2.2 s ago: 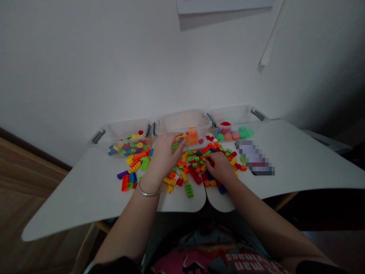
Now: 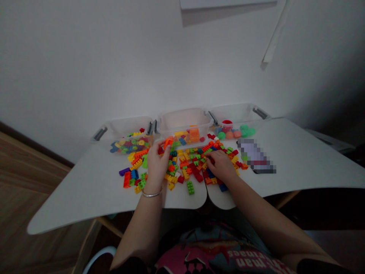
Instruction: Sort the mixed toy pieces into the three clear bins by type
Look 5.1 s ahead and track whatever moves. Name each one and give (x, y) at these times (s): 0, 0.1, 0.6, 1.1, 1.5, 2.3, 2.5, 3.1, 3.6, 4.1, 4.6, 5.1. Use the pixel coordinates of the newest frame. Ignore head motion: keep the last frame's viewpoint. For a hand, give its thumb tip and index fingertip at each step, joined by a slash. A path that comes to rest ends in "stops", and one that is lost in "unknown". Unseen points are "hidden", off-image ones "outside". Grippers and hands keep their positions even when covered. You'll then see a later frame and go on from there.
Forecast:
long orange building brick: (168, 143) (164, 132) (178, 114) (179, 135) (179, 135) (179, 135) (179, 135) (179, 135) hidden hidden hidden hidden
small yellow building brick: hidden hidden hidden hidden hidden hidden hidden (181, 156) (175, 144) (169, 106) (182, 121) hidden
left hand: (169, 145)/(166, 141) (164, 136)/(161, 129) (180, 117)/(180, 114) (180, 125)/(178, 121) (178, 125)/(178, 122) (183, 162)/(183, 155) (183, 162)/(183, 156) (182, 159)/(183, 154) (175, 146)/(175, 141) (170, 110)/(169, 101) (183, 123)/(181, 121) (183, 120)/(181, 116)

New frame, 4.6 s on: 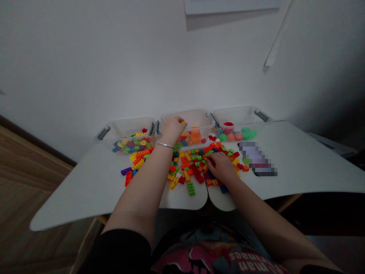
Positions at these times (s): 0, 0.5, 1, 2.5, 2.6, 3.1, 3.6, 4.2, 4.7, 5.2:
small teal building brick: hidden hidden hidden (201, 151) (201, 152) (207, 144) (208, 101) (188, 119) hidden hidden
left hand: (185, 124)/(183, 122) (185, 121)/(183, 117) (191, 150)/(193, 146) (187, 159)/(189, 158) stops
right hand: (208, 160)/(206, 159) (208, 160)/(206, 159) (209, 160)/(206, 157) (202, 155)/(201, 152) (202, 154)/(202, 152) (206, 148)/(207, 140) (205, 105)/(209, 98) (187, 121)/(188, 117) (190, 115)/(189, 111) (217, 157)/(217, 150)

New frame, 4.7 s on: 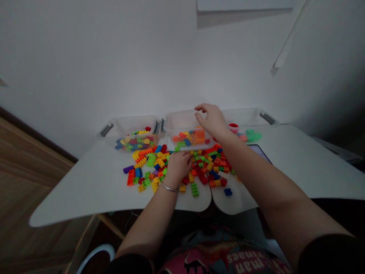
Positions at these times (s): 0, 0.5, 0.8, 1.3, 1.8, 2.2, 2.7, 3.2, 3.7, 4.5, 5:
small orange building brick: hidden hidden hidden (223, 155) (229, 129) (208, 108) (193, 126) hidden hidden hidden hidden
right hand: (197, 114)/(195, 110) (222, 158)/(221, 151) (223, 158)/(223, 152) (222, 155)/(223, 153) (231, 133)/(230, 129) (209, 109)/(208, 105) (194, 121)/(195, 118) (223, 125)/(221, 125) (220, 149)/(219, 145) (227, 150)/(225, 144) (227, 150)/(224, 145)

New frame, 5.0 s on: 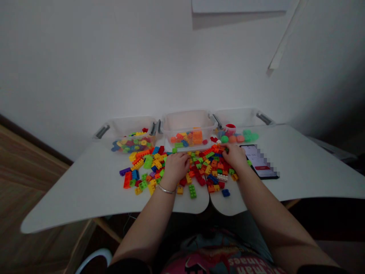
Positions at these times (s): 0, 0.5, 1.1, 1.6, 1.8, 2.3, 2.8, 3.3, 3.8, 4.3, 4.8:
small orange building brick: (224, 150) (226, 145) (229, 115) (203, 120) hidden hidden hidden hidden hidden hidden hidden
small lime green building brick: hidden hidden hidden hidden hidden hidden hidden (226, 148) (234, 130) (201, 104) hidden
right hand: (225, 151)/(222, 145) (226, 148)/(224, 141) (228, 119)/(226, 110) (204, 120)/(203, 118) (204, 121)/(201, 120) (219, 120)/(215, 113) (222, 150)/(223, 149) (221, 147)/(221, 145) (227, 131)/(230, 126) (195, 106)/(196, 101) (184, 123)/(183, 117)

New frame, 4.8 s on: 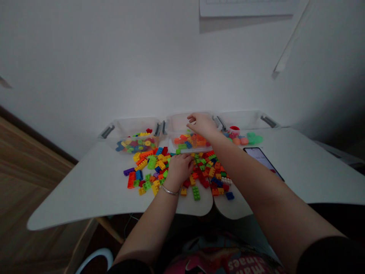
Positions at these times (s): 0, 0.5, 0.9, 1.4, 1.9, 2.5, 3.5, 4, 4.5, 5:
small orange building brick: hidden hidden hidden (220, 152) (222, 152) (231, 124) hidden hidden hidden hidden
right hand: (188, 125)/(188, 119) (217, 142)/(215, 138) (220, 155)/(219, 150) (221, 154)/(219, 150) (222, 154)/(218, 148) (230, 125)/(231, 120) (187, 126)/(187, 120) (222, 130)/(220, 123) (224, 148)/(222, 142) (223, 150)/(219, 145)

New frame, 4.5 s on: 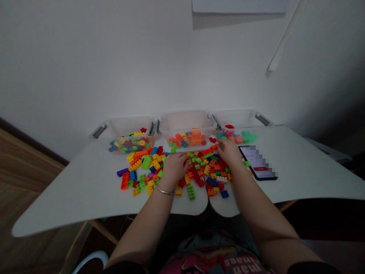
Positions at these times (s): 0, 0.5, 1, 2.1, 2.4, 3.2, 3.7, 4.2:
thin orange building piece: hidden (217, 145) (217, 145) (211, 107) (189, 119) hidden hidden hidden
right hand: (219, 146)/(217, 140) (218, 148)/(215, 144) (217, 147)/(215, 144) (206, 109)/(210, 107) (188, 120)/(189, 119) (203, 123)/(199, 120) (225, 157)/(228, 149) (218, 157)/(221, 148)

